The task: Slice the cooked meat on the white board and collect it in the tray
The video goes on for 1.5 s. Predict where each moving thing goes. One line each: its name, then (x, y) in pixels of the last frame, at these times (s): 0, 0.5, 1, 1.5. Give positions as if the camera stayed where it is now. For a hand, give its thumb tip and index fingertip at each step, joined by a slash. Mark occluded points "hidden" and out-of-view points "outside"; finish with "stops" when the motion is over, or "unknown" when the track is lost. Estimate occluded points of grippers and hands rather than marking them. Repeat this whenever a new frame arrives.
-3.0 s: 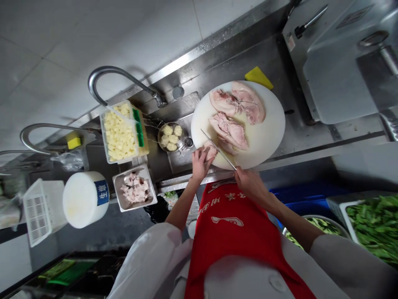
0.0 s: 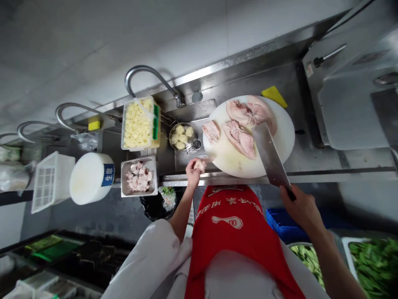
steel cleaver: (271, 156) (239, 163) (245, 165) (304, 169)
right hand: (279, 189)/(281, 192) (256, 186)/(260, 188) (261, 191)/(265, 190) (305, 204)/(305, 210)

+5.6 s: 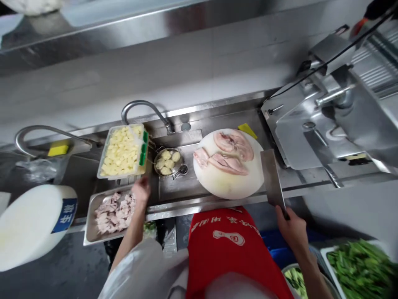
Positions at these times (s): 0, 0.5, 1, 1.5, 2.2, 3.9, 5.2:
steel cleaver: (272, 179) (276, 173) (276, 166) (276, 164) (278, 165) (276, 167) (246, 169)
small block of cooked pork: (201, 157) (201, 157) (201, 157) (201, 157) (201, 157) (206, 153) (216, 172)
long slab of cooked pork with skin: (226, 142) (225, 139) (225, 137) (249, 138) (242, 138) stops
right hand: (276, 208)/(277, 213) (287, 197)/(284, 200) (288, 189)/(285, 195) (289, 185)/(286, 191) (290, 187)/(288, 193) (293, 193)/(289, 195) (264, 181)/(266, 184)

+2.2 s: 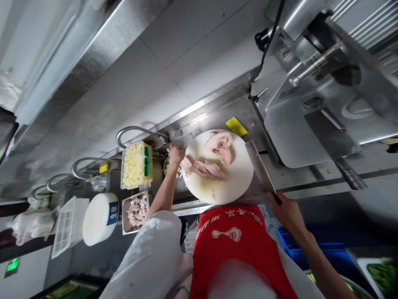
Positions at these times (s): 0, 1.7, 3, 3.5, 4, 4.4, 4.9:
steel cleaver: (260, 168) (253, 172) (225, 175) (205, 181) (198, 179) (190, 173) (207, 178)
small block of cooked pork: (185, 164) (190, 161) (201, 179) (202, 182) (200, 183) (199, 183) (199, 186)
left hand: (189, 149)/(187, 143) (195, 163)/(188, 159) (198, 191)/(199, 185) (200, 183)/(201, 179) (199, 183)/(199, 179) (198, 185)/(196, 180) (199, 192)/(198, 184)
right hand: (270, 195)/(271, 201) (267, 204)/(268, 204) (240, 189)/(246, 191) (225, 189)/(229, 189) (211, 183)/(214, 184) (203, 177)/(210, 178) (222, 187)/(228, 188)

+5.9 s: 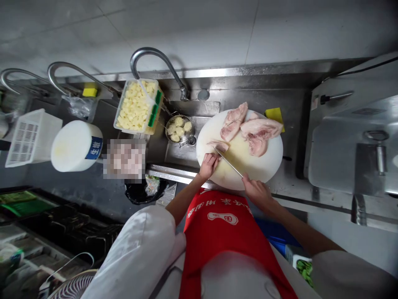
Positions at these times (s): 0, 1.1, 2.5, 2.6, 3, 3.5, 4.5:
steel cleaver: (229, 164) (232, 164) (223, 163) (230, 168) (218, 159) (217, 158) (211, 152)
left hand: (218, 160)/(220, 158) (224, 165)/(225, 162) (222, 166)/(223, 164) stops
right hand: (246, 182)/(244, 179) (252, 184)/(249, 179) (248, 182)/(242, 176) (255, 188)/(250, 183) (244, 177)/(238, 173) (243, 177)/(236, 171) (233, 168)/(230, 164)

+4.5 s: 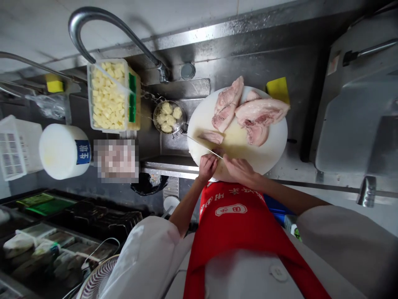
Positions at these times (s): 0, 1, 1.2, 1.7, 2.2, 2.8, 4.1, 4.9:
steel cleaver: (204, 147) (209, 155) (223, 164) (215, 158) (206, 150) (201, 149) stops
right hand: (230, 163)/(226, 158) (241, 175)/(233, 167) (248, 181)/(243, 178) (247, 180)/(240, 174) (234, 170)/(227, 163) (227, 167)/(222, 161) stops

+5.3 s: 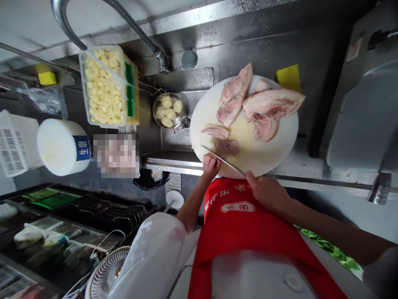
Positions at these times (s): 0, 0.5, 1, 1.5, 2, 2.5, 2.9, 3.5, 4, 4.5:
steel cleaver: (225, 161) (211, 152) (207, 149) (203, 147) (223, 160) (213, 154) (198, 142) (221, 159) (220, 158) (210, 143)
right hand: (251, 180)/(247, 178) (241, 169)/(234, 161) unknown

